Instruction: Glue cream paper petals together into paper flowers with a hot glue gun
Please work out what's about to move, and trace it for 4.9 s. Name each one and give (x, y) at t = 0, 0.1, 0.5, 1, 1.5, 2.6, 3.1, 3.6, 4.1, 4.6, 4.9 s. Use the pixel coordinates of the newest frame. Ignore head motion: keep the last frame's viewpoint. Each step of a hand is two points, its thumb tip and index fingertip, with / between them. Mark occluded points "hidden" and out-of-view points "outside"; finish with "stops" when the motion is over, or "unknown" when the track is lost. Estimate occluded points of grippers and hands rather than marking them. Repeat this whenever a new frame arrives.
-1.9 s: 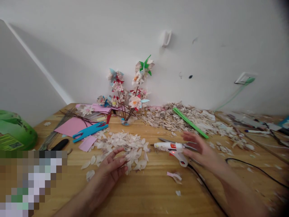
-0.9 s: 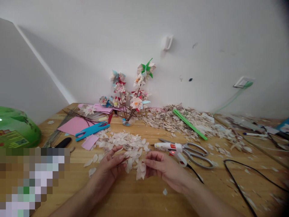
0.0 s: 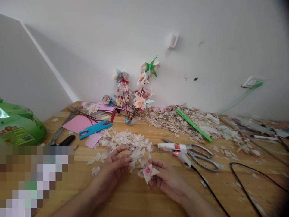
cream paper flower with pink center: (149, 172) (148, 172) (143, 161) (144, 160) (143, 184) (143, 180) (145, 178) (144, 175) (145, 179) stops
cream paper petal: (134, 159) (135, 159) (135, 159) (135, 157) (138, 177) (140, 179) (142, 170) (141, 166) (140, 169) (139, 171) (138, 171)
left hand: (131, 157)/(126, 147) (132, 158)/(127, 148) (132, 159)/(126, 149) (129, 157)/(123, 149) (128, 183)/(133, 169) (129, 184)/(143, 176) (131, 177)/(131, 148) (134, 182)/(134, 148) (134, 184)/(133, 148) stops
right hand: (147, 167)/(146, 169) (146, 168)/(145, 169) (149, 162)/(149, 165) (150, 163)/(149, 162) (149, 179)/(145, 178) (149, 177)/(145, 179) (145, 175)/(146, 172) (145, 176)/(144, 171) (145, 176)/(144, 173) (143, 171)/(141, 173) (142, 169)/(140, 174)

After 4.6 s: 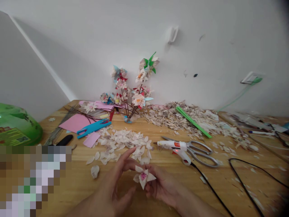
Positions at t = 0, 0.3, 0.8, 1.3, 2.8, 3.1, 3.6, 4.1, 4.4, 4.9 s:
cream paper flower with pink center: (144, 177) (143, 177) (143, 175) (142, 179) (146, 162) (140, 168) (139, 178) (135, 170) (146, 160) (156, 168)
cream paper petal: (139, 169) (138, 169) (138, 167) (137, 172) hidden (132, 169) (132, 173) (127, 171) (107, 185) (107, 185)
left hand: (132, 184)/(133, 149) (133, 185)/(133, 148) (133, 178)/(131, 145) (135, 182)/(133, 147) (125, 186)/(136, 145) (141, 182)/(128, 141) (139, 180)/(128, 143) (139, 176)/(128, 140) (120, 157)/(118, 132) (112, 140)/(111, 134)
right hand: (143, 170)/(140, 171) (142, 168)/(140, 172) (143, 172)/(142, 169) (145, 174)/(145, 170) (148, 163)/(148, 163) (143, 170)/(141, 171) (141, 178)/(138, 179) (134, 181)/(135, 177) (146, 166)/(147, 169) (165, 170)/(164, 175)

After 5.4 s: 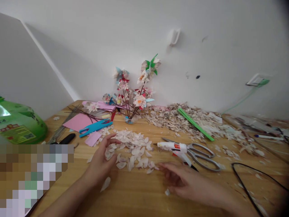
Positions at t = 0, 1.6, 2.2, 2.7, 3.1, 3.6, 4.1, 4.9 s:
left hand: (117, 152)/(117, 135) (104, 152)/(115, 139) (107, 156)/(119, 140) (112, 149)/(116, 138) (110, 148)/(114, 136) (110, 164)/(126, 146) (107, 156)/(119, 144) (82, 161)/(83, 136)
right hand: (173, 189)/(157, 166) (169, 150)/(168, 147) (169, 150)/(168, 148) (170, 150)/(168, 148) (169, 150)/(167, 148) (168, 151)/(167, 150) stops

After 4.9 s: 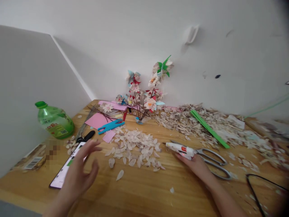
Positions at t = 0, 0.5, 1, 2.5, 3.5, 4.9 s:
white hot glue gun: (182, 149) (182, 150) (182, 150) (186, 152) (175, 164) (176, 164)
cream paper petal: hidden hidden hidden (142, 145) (144, 151) (144, 151)
right hand: (177, 154)/(176, 153) (177, 155)/(175, 153) (176, 155)/(175, 151) (175, 155)/(173, 150) (164, 165)/(172, 170) (167, 165)/(169, 165)

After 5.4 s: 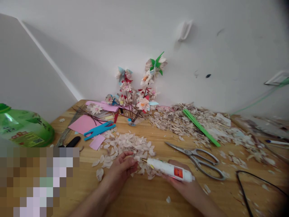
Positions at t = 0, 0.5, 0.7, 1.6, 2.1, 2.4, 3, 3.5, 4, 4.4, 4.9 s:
cream paper flower with pink center: (152, 174) (152, 174) (152, 174) (152, 174) (154, 175) (162, 170) (156, 182) (157, 192) (160, 179) (159, 179) (157, 178)
white hot glue gun: (172, 171) (172, 172) (171, 170) (179, 150) stops
cream paper petal: (138, 159) (138, 159) (137, 158) (137, 160) (136, 157) (138, 158) (142, 168) (151, 185) (144, 168) (147, 172) (148, 173)
left hand: (137, 158)/(132, 153) (137, 158)/(132, 153) (137, 158)/(132, 153) (134, 157)/(130, 152) (134, 156)/(129, 151) (136, 160)/(131, 153) (138, 170)/(134, 157) (142, 186)/(147, 171) (143, 168)/(137, 160) (146, 172)/(140, 164) (147, 173)/(142, 166)
right hand: (161, 172)/(169, 179) (161, 172)/(171, 180) (161, 171)/(169, 179) (184, 152)/(195, 138) (159, 173)/(161, 171) (161, 170)/(162, 166) (164, 172)/(156, 175) (160, 179)/(154, 184) (153, 176)/(153, 176) stops

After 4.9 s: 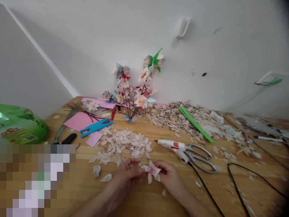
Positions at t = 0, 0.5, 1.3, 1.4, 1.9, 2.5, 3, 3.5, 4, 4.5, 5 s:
cream paper flower with pink center: (154, 172) (152, 172) (154, 165) (154, 166) (153, 164) (151, 172) (151, 172) (152, 170) (151, 170) (151, 168) (149, 172)
cream paper petal: (145, 168) (146, 169) (148, 162) (148, 162) (147, 162) (145, 168) (145, 169) (145, 167) (144, 167) (144, 165) (142, 170)
left hand: (144, 167)/(139, 161) (145, 169)/(139, 162) (140, 177)/(143, 154) (140, 180)/(144, 153) (138, 183)/(142, 149) (143, 167)/(139, 154) (143, 167)/(138, 153) (135, 179)/(139, 149) (137, 179)/(139, 149) (143, 173)/(134, 148) (143, 172)/(133, 148)

